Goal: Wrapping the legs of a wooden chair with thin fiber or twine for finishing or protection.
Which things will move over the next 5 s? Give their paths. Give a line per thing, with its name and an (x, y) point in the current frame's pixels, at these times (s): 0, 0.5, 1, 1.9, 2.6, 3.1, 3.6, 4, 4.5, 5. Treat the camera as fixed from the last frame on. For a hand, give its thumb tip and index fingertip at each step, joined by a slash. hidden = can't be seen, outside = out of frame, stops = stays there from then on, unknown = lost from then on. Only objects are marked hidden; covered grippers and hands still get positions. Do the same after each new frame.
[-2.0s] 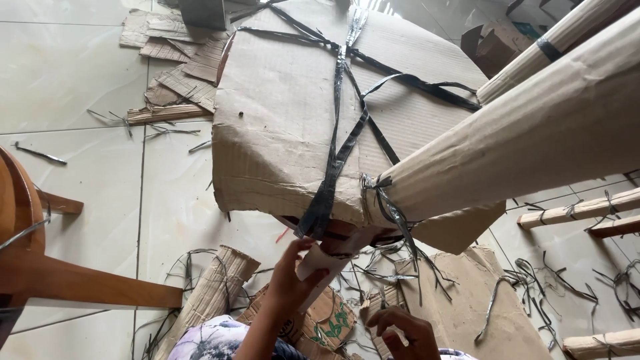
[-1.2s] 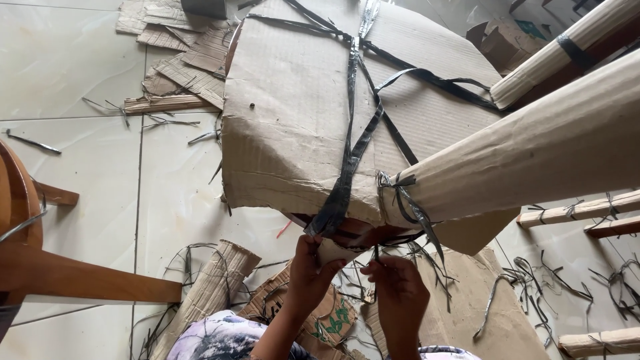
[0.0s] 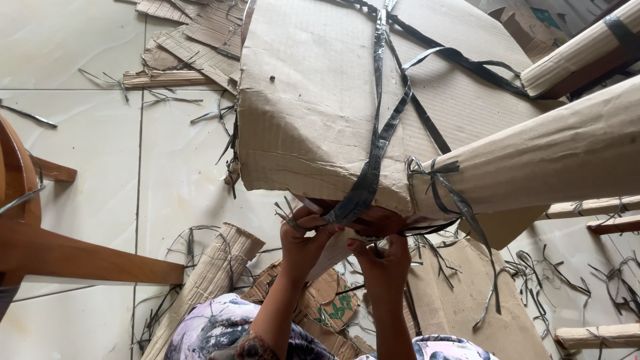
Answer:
black plastic twine piece: (366, 240) (335, 253) (364, 240) (366, 245) (358, 251) (353, 254) (357, 259) (359, 257) (364, 249) (367, 248)
left hand: (340, 229)/(336, 223) (347, 257)/(349, 255) (355, 258)/(360, 249) (356, 259)/(362, 247) (346, 263)/(351, 260) (341, 261)/(345, 257) (353, 256)/(355, 247) (352, 259)/(356, 251) (359, 266)/(360, 262) (351, 263)/(354, 259)
right hand: (352, 246)/(379, 239) (357, 245)/(370, 247) (374, 247)/(371, 248) (352, 272)/(356, 278) (345, 287)/(350, 256) (350, 266)/(360, 250) (380, 281)/(384, 276) (360, 271)/(362, 266) (366, 259)/(361, 253) (369, 257)/(367, 258)

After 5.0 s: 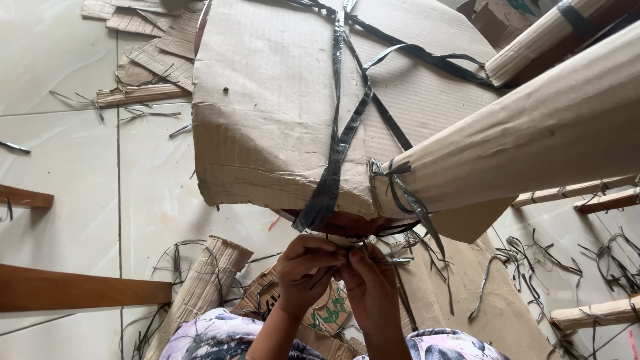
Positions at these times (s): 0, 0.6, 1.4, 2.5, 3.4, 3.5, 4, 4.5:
black plastic twine piece: (355, 247) (348, 258) (343, 239) (350, 243) (334, 234) (335, 233) (327, 233) (329, 235)
left hand: (339, 264)/(342, 260) (333, 246)/(335, 243) (289, 217)/(289, 219) (343, 250)/(342, 242) (325, 254)/(317, 234) (331, 252)/(311, 226) (326, 254)/(306, 248) (330, 252)/(300, 236)
right hand: (358, 256)/(356, 257) (362, 278)/(352, 272) (358, 261)/(353, 258) (357, 273)/(352, 270) (345, 247)/(345, 239) (346, 246)/(345, 236) (346, 249)/(339, 237) (345, 245)/(339, 240)

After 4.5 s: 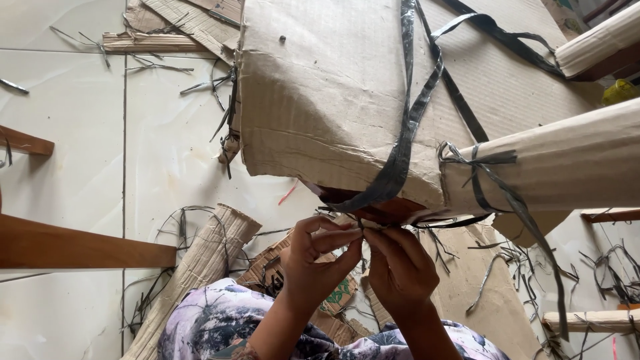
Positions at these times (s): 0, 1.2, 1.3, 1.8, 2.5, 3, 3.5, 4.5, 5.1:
black plastic twine piece: (360, 225) (361, 233) (362, 233) (363, 231) (375, 233) stops
left hand: (359, 243)/(331, 223) (350, 248)/(312, 187) (350, 249)/(310, 199) (342, 220)/(318, 208) (284, 243)/(303, 219) (267, 224)/(285, 217) (257, 222)/(279, 204) (351, 270)/(338, 263) (310, 264)/(318, 256)
right hand: (374, 237)/(370, 232) (364, 250)/(369, 236) (363, 248)/(369, 239) (389, 250)/(389, 246) (338, 331)/(339, 324) (293, 280)/(291, 266) (273, 266)/(276, 261) (242, 252)/(233, 235) (329, 275)/(324, 269)

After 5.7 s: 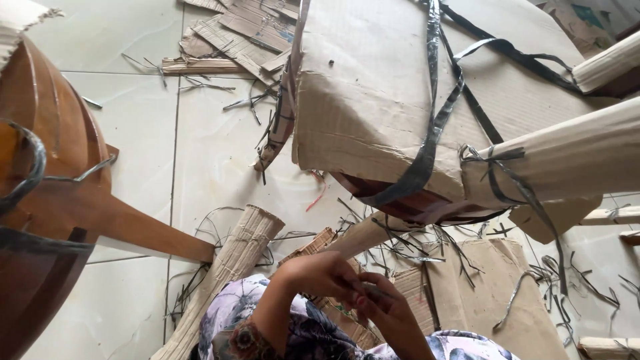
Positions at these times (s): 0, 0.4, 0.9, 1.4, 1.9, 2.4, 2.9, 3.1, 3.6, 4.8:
black plastic twine piece: (368, 291) (370, 269) (368, 222) (392, 237) (372, 260) (367, 259) (364, 257) (360, 256) (356, 244) (360, 234)
left hand: (352, 303)/(359, 302) (334, 251)/(336, 249) (349, 210)/(356, 222) (344, 232)/(346, 224) (369, 261)/(374, 258) (368, 254)/(366, 250) (362, 240)/(356, 221) (351, 238)/(358, 252) (334, 226)/(346, 233) (324, 201)/(337, 207)
right hand: (360, 299)/(355, 282) (415, 294)/(413, 299) (383, 238)/(385, 238) (386, 239)/(387, 242) (365, 276)/(366, 270) (373, 266)/(374, 262) (370, 266)/(366, 261) (370, 267)/(363, 259) (364, 269)/(366, 256) (380, 288)/(386, 288)

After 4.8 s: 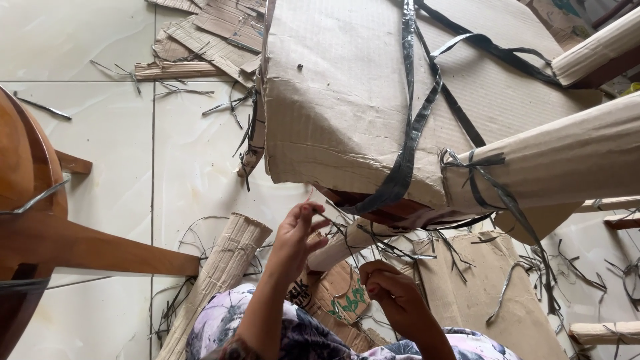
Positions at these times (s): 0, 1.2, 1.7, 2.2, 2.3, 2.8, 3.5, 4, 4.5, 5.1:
black plastic twine piece: (346, 240) (340, 242) (338, 242) (341, 239) (342, 239) (343, 239) (342, 241) (344, 239) (344, 240) (339, 252)
left hand: (306, 209)/(322, 213) (340, 251)/(342, 245) (335, 251)/(339, 243) (336, 255)/(321, 210) (334, 254)/(317, 216) (336, 252)/(321, 220) (337, 254)/(323, 225) (337, 251)/(319, 225) (338, 252)/(323, 225) (329, 255)/(315, 232)
right hand: (369, 295)/(374, 295) (342, 271)/(342, 275) (340, 261)/(341, 254) (345, 255)/(344, 245) (345, 253)/(344, 244) (344, 256)/(344, 249) (344, 258)/(345, 254) (344, 259)/(346, 251) (346, 260)/(346, 252) (349, 273)/(348, 268)

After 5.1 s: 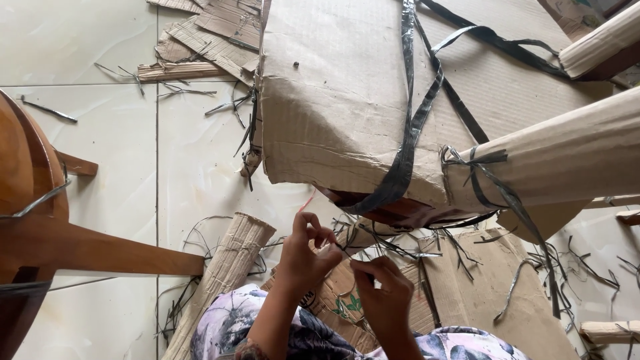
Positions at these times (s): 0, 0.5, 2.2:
left hand: (333, 252)/(319, 229) (306, 240)/(300, 227) unknown
right hand: (354, 270)/(353, 265) (405, 296)/(402, 294) (429, 316)/(432, 309)

